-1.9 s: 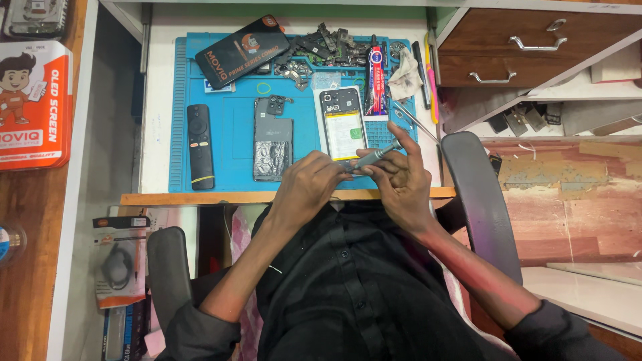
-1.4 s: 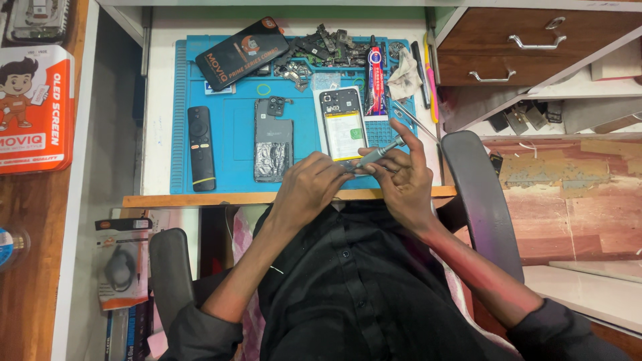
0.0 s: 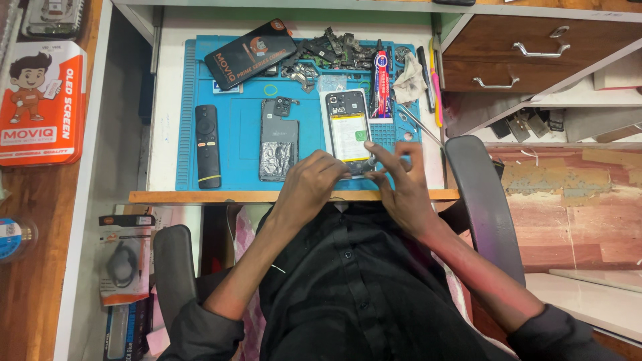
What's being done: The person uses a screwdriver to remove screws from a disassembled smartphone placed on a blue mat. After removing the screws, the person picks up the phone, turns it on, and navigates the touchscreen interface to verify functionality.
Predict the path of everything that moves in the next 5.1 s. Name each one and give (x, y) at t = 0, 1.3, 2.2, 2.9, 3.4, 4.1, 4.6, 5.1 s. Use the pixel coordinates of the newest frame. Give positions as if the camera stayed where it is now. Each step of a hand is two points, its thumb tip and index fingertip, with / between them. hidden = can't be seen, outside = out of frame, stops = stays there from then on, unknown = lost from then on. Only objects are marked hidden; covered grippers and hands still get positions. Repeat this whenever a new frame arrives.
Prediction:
silver precision screwdriver: (375, 158) (370, 160) (375, 160) (378, 155) (374, 156) (361, 161) (362, 160) (372, 158)
left hand: (343, 177)/(343, 171) (345, 177)/(343, 171) (347, 180)/(345, 174) (335, 172)/(334, 168) (335, 172)/(334, 168) (332, 169)/(328, 165) (330, 173)/(326, 166) (343, 179)/(340, 172)
right hand: (374, 175)/(371, 143) (376, 170)/(373, 141) (374, 167)/(395, 122) (373, 164)/(396, 120) (370, 165)/(391, 120) (367, 174)/(356, 148) (368, 174)/(359, 148) (369, 166)/(395, 122)

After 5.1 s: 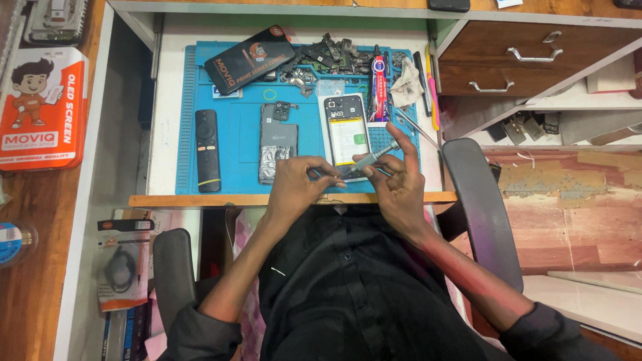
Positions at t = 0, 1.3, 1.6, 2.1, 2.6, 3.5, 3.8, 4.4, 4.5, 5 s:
silver precision screwdriver: (369, 159) (359, 159) (357, 159) (349, 156) (346, 162) (347, 163) (347, 160) (356, 152) (355, 154) (355, 159)
left hand: (341, 180)/(338, 174) (323, 171)/(317, 164) (324, 172)/(320, 165) (322, 186)/(331, 182) (329, 185)/(329, 184) (325, 188)/(319, 184) (325, 181)/(314, 180) (326, 172)/(325, 171) (328, 173)/(326, 170) (331, 175)/(324, 173)
right hand: (367, 168)/(392, 124) (356, 168)/(372, 126) (355, 168)/(369, 128) (354, 164)/(345, 133) (353, 169)/(344, 138) (353, 172)/(339, 146) (348, 171)/(349, 133) (350, 160)/(382, 116) (347, 162)/(380, 119) (349, 166)/(381, 126)

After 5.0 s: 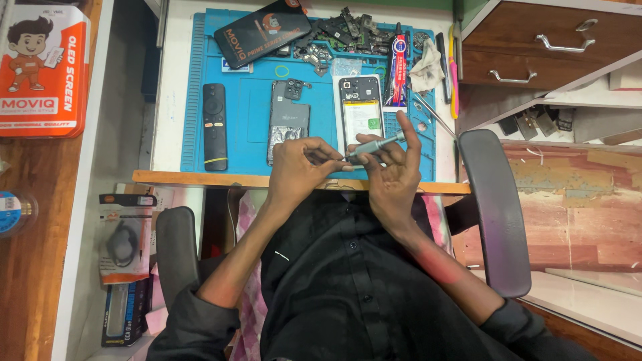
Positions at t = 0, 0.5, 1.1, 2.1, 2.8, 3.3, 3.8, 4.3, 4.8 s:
smartphone with its back cover removed: (361, 120) (361, 120) (361, 120) (361, 120) (366, 129) (406, 92) (450, 107) (424, 122) (372, 118)
silver precision screwdriver: (371, 146) (378, 135) (359, 139) (353, 144) (397, 134) hidden hidden hidden hidden
left hand: (344, 163)/(337, 160) (343, 176)/(331, 125) (339, 166)/(336, 133) (344, 109)/(334, 82) (370, 136)/(345, 80) (410, 99)/(361, 16) (475, 136)/(450, 55) (370, 115)/outside (368, 79)/(333, 61)
right hand: (364, 154)/(402, 114) (374, 145)/(397, 103) (370, 148)/(358, 116) (359, 153)/(350, 120) (394, 136)/(398, 105) (422, 155)/(406, 129) (472, 230)/(451, 155) (509, 223)/(427, 186) (463, 187)/(466, 171)

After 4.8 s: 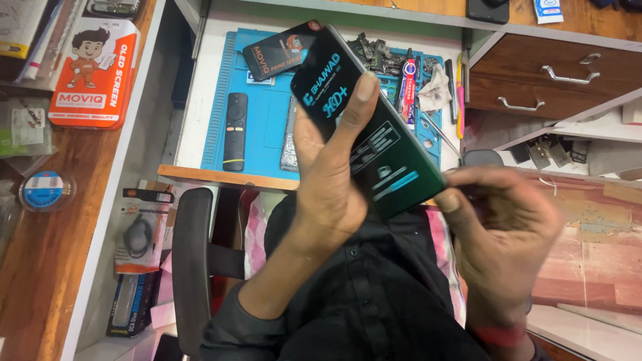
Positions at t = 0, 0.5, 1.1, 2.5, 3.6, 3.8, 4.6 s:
smartphone with its back cover removed: (367, 122) (332, 131) (313, 131) (352, 162) (332, 179) (331, 181) (329, 188)
left hand: (363, 89)/(339, 75) (325, 117)/(315, 90) (309, 109)/(366, 133) (300, 108)/(381, 120) (312, 145)/(343, 143) (337, 161)/(337, 143) (337, 165)/(337, 142)
right hand: (446, 188)/(451, 176) (433, 209)/(435, 194) (421, 193)/(409, 175) (420, 213)/(417, 168) (367, 167)/(354, 157) (365, 174)/(352, 165) (363, 184)/(350, 166)

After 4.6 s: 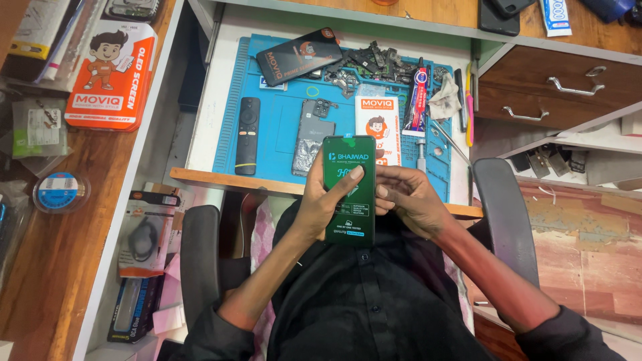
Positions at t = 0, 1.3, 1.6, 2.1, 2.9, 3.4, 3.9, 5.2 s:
smartphone with its back cover removed: (349, 192) (348, 194) (349, 194) (350, 192) (348, 189) (350, 186) (352, 188) (368, 188)
left hand: (358, 169)/(357, 147) (357, 172)/(355, 147) (357, 173)/(357, 146) (361, 175)/(357, 146) (354, 169)/(354, 145) (312, 151)/(348, 136) (314, 153)/(369, 150) (316, 145)/(363, 125)
right hand: (380, 189)/(367, 171) (377, 191)/(359, 169) (378, 193)/(360, 169) (382, 194)/(365, 171) (382, 188)/(365, 165) (379, 195)/(369, 161) (360, 224)/(367, 160) (430, 166)/(399, 144)

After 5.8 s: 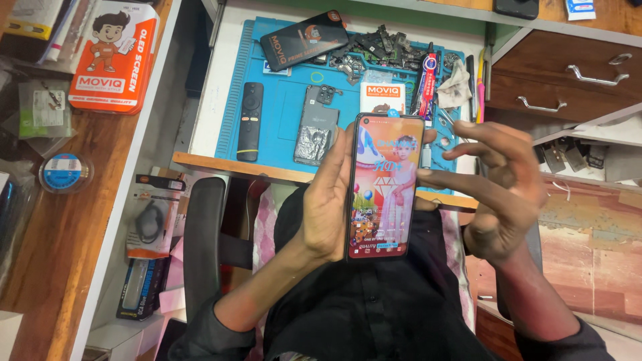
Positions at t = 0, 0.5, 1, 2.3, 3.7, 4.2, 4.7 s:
left hand: (334, 130)/(398, 122) (336, 125)/(407, 103) (342, 122)/(406, 107) (388, 136)/(407, 91) (345, 131)/(401, 105) (344, 131)/(413, 115) (337, 122)/(415, 99)
right hand: (488, 227)/(429, 168) (507, 270)/(443, 185) (471, 354)/(405, 268) (460, 165)/(461, 143) (406, 196)/(436, 144) (427, 223)/(426, 148) (473, 250)/(433, 164)

